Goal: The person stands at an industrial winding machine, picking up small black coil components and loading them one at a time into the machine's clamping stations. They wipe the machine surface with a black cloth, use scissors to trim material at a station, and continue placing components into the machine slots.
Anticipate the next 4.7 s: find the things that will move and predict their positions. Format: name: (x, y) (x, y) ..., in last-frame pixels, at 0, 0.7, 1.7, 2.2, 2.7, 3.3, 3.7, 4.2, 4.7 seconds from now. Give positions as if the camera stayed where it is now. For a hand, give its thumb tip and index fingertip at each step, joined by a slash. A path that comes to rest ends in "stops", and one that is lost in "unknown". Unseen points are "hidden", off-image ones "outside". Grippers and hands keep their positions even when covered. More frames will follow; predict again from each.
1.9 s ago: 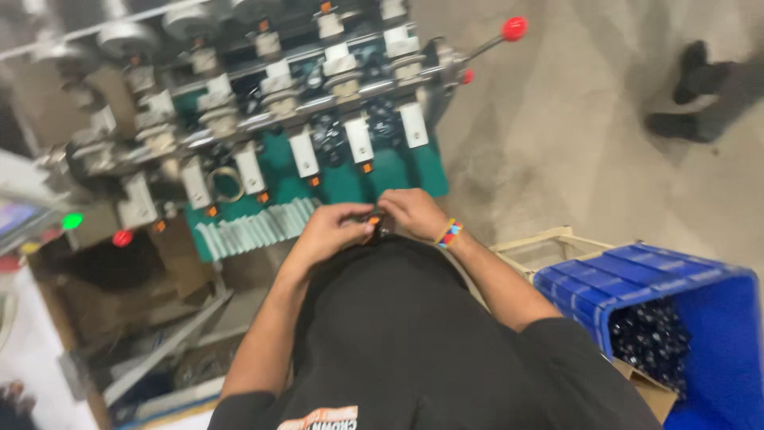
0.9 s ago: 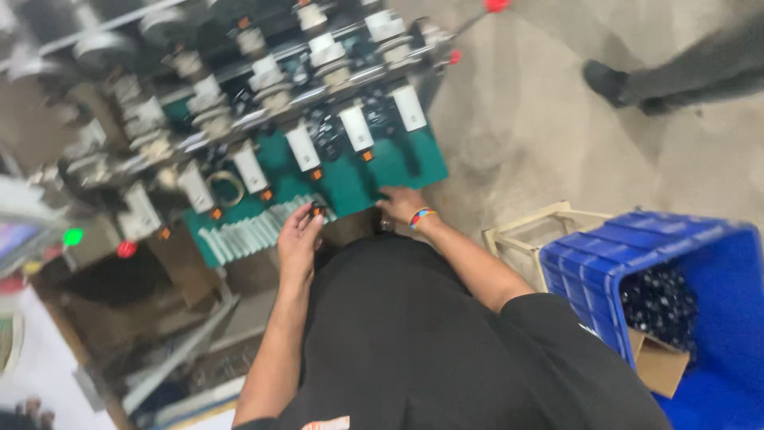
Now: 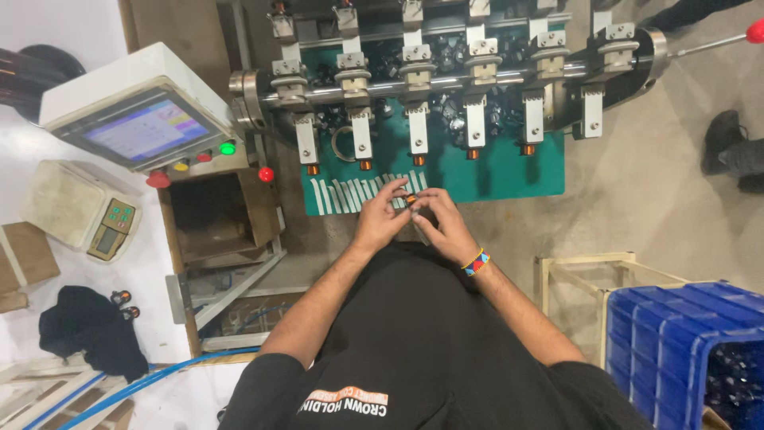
black bobbin with copper coil: (411, 199) (403, 196) (496, 191) (507, 194) (505, 167) stops
black bobbin with copper coil: (529, 149) (529, 149) (529, 149) (529, 149) (529, 149) (509, 181) (447, 199) (441, 197) (475, 186)
white tape strip: hidden (416, 205) (486, 190) hidden hidden hidden hidden hidden hidden
left hand: (408, 211)/(404, 177) (410, 209)/(411, 186) (482, 202)/(488, 176) (491, 190)/(507, 161) (477, 163)/(466, 171) (480, 200)/(481, 178) (438, 213)/(446, 189) (431, 206)/(437, 187) (456, 197)/(453, 180)
right hand: (418, 219)/(417, 207) (425, 225)/(423, 227) (499, 206)/(501, 181) (494, 204)/(496, 189) (505, 190)/(506, 176) (504, 173)/(490, 193) (453, 184)/(453, 218) (457, 204)/(453, 210) (456, 219)/(451, 230)

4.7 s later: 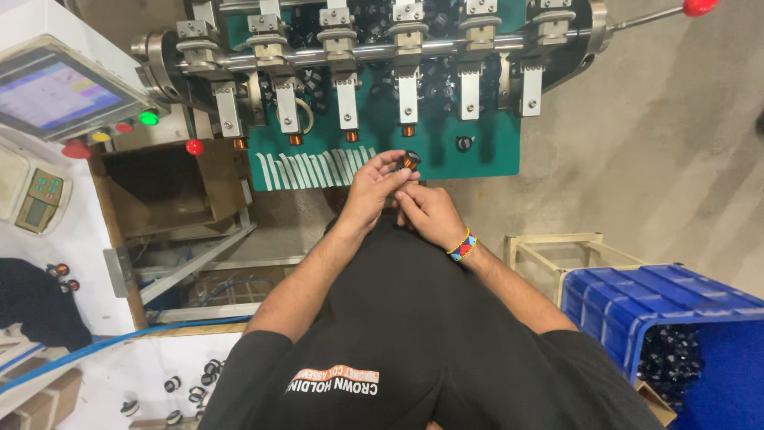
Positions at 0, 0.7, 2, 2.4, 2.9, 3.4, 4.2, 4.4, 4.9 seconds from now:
black bobbin with copper coil: (409, 161) (347, 189) (378, 180) (411, 171) (443, 194) (475, 143) stops
black bobbin with copper coil: (408, 131) (408, 131) (408, 131) (408, 131) (408, 131) (408, 131) (408, 129) (393, 183) (387, 191)
white tape strip: (365, 155) (375, 166) (382, 177) (406, 167) (445, 193) hidden hidden hidden hidden
left hand: (404, 172)/(403, 154) (356, 200)/(345, 183) (374, 181)/(384, 169) (399, 184)/(405, 156) (433, 200)/(443, 175) (375, 142)/(370, 144) (391, 160)/(391, 152) (349, 139)/(346, 131) outside
right hand: (399, 195)/(395, 206) (365, 148)/(368, 146) (398, 181)/(393, 173) (425, 174)/(424, 158) (445, 203)/(442, 186) (461, 154)/(473, 133) (419, 126)/(411, 146) (407, 171)/(404, 196) (398, 180)/(397, 204)

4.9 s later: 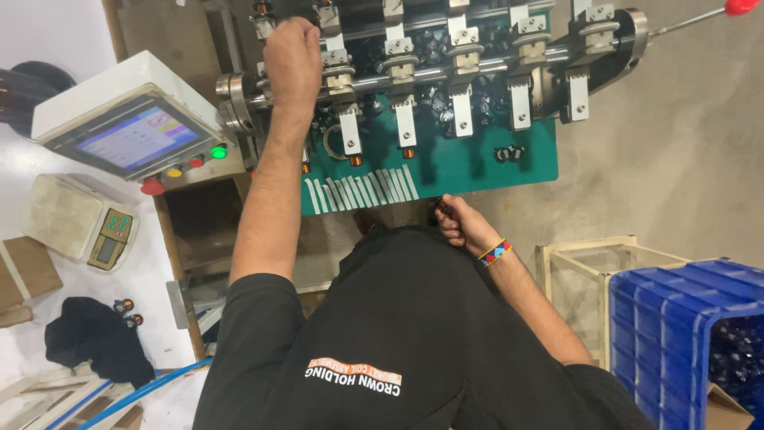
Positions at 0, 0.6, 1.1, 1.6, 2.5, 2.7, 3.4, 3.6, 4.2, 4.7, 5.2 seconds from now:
black bobbin with copper coil: (443, 204) (463, 192) (498, 191) (480, 167) (432, 178) (410, 174) (400, 196) (428, 187) (409, 190) (421, 198) (456, 195)
white tape strip: (409, 182) (409, 182) (409, 182) (409, 182) (409, 182) (409, 182) (418, 211) (444, 205) (422, 196) (424, 196) (458, 196)
left hand: (316, 24)/(312, 25) (323, 28)/(317, 32) (485, 207)/(498, 178) (475, 182)/(464, 163) (420, 186)/(420, 173) (404, 182)/(403, 171) (406, 205)/(389, 186) (429, 199)/(417, 170) (413, 201)/(408, 177) (408, 197)/(424, 190) (452, 211)/(456, 154)
right hand: (445, 195)/(445, 218) (460, 184)/(461, 208) (484, 178)/(495, 203) (499, 179)/(495, 190) (425, 217)/(423, 230) (418, 205)/(421, 217) (427, 204)/(421, 197) (437, 190)/(431, 176) (436, 214)/(431, 219) (436, 197)/(435, 190) (463, 191)/(463, 186)

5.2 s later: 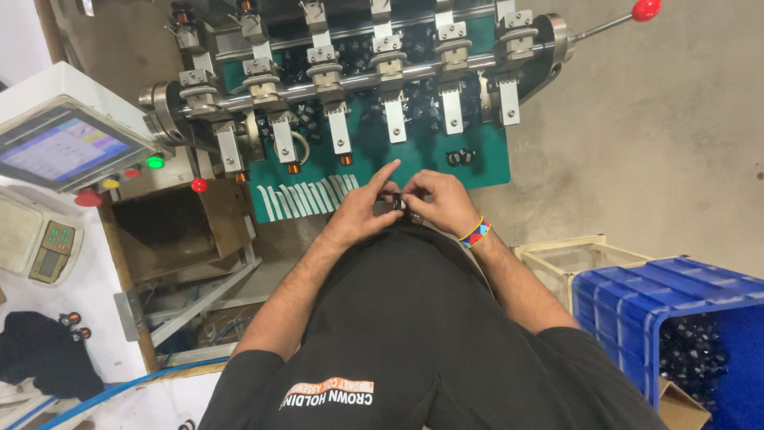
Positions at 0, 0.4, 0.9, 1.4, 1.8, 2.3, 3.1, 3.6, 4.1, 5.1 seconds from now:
black bobbin with copper coil: (399, 201) (421, 198) (435, 159) stops
black bobbin with copper coil: (346, 159) (346, 159) (346, 159) (346, 159) (346, 159) (346, 159) (347, 176) (352, 191) (396, 197) (321, 208)
white tape strip: (401, 202) (426, 197) hidden hidden hidden hidden hidden hidden hidden hidden
left hand: (396, 217)/(396, 160) (424, 196)/(417, 180) outside outside (379, 82)/(374, 77) (320, 159)/(316, 158) (341, 200)/(340, 182) (369, 199)/(371, 176) (398, 204)/(396, 187) (336, 214)/(325, 202)
right hand: (406, 197)/(407, 192) (431, 199)/(425, 188) (441, 174)/(437, 157) (453, 203)/(450, 193) (449, 200)/(447, 189) (419, 206)/(415, 194) (370, 169)/(364, 188) (385, 181)/(384, 210) (410, 182)/(413, 185) (351, 179)/(350, 177)

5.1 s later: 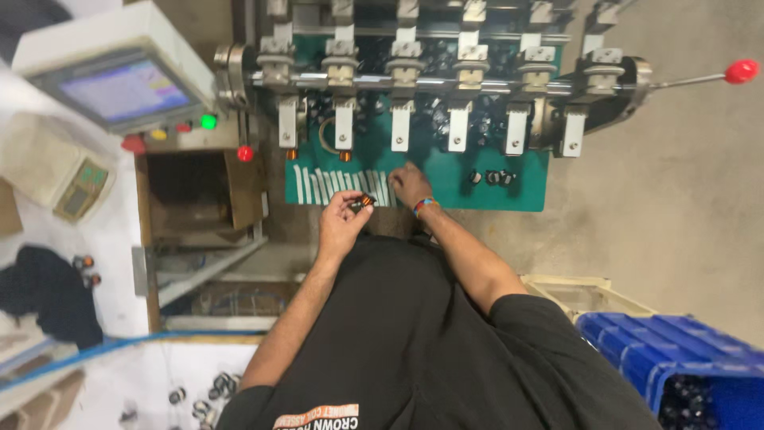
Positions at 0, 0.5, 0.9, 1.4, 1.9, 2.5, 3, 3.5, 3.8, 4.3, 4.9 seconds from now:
black bobbin with copper coil: (363, 201) (408, 195) (408, 190) (444, 199) (486, 201) (463, 209) (489, 177) (484, 185) stops
black bobbin with copper coil: (345, 155) (345, 155) (345, 155) (345, 155) (345, 155) (345, 155) (345, 155) (342, 160) (353, 181) (382, 166) (445, 171)
white tape strip: (393, 189) (413, 199) (414, 197) (442, 195) (482, 198) (465, 208) hidden hidden hidden hidden hidden
left hand: (369, 209)/(360, 195) (405, 207)/(414, 175) (405, 197)/(411, 177) (415, 196)/(429, 189) (461, 221)/(469, 168) (462, 212)/(452, 190) (338, 132)/(333, 124) (367, 168)/(371, 167) (343, 196)/(341, 173) (388, 180)/(390, 158) (430, 185)/(429, 165)
right hand: (388, 177)/(387, 175) (410, 198)/(417, 187) (410, 210)/(409, 212) (455, 202)/(456, 198) (487, 204)/(482, 185) (467, 218)/(464, 202) (475, 183)/(487, 176) (352, 155)/(349, 155) (376, 174)/(367, 198) (406, 182)/(399, 201) (438, 201)/(436, 213)

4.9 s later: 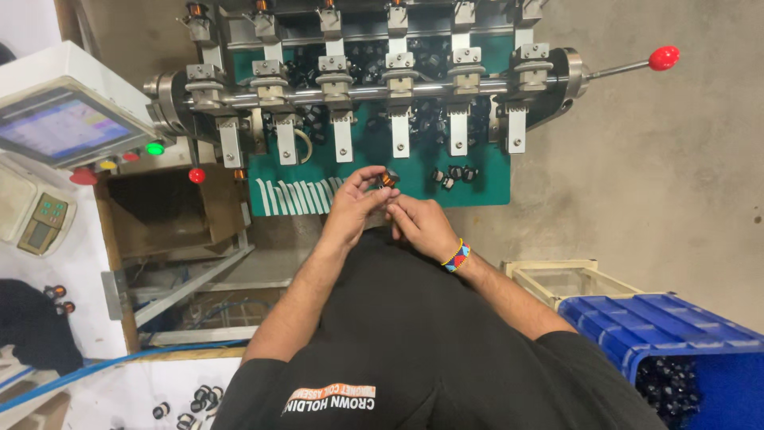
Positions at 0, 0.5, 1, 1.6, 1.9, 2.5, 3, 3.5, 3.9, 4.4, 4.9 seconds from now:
black bobbin with copper coil: (389, 179) (315, 203) (296, 205) (317, 196) (342, 205) (379, 211) (408, 199) (435, 178) stops
black bobbin with copper coil: (240, 174) (240, 174) (240, 174) (240, 174) (240, 174) (240, 174) (240, 174) (240, 174) (246, 180) (300, 212) (355, 214)
white tape strip: (347, 193) (347, 193) (329, 207) (342, 204) (350, 206) (385, 210) hidden hidden hidden hidden hidden
left hand: (385, 191)/(384, 170) (319, 214)/(313, 198) (315, 213)/(305, 191) (333, 204)/(332, 182) (341, 203)/(351, 197) (382, 223)/(373, 172) (340, 190)/(330, 183) (223, 161)/(227, 159) (274, 176)/(282, 177) (311, 225)/(315, 202) (355, 214)/(364, 197)
right hand: (390, 207)/(391, 218) (359, 190)/(357, 177) (334, 219)/(331, 209) (350, 218)/(354, 217) (364, 205)/(365, 199) (387, 201)/(385, 194) (408, 197)/(407, 196) (346, 202)/(345, 188) (266, 167)/(259, 177) (326, 189)/(335, 217) (373, 195)/(374, 199)

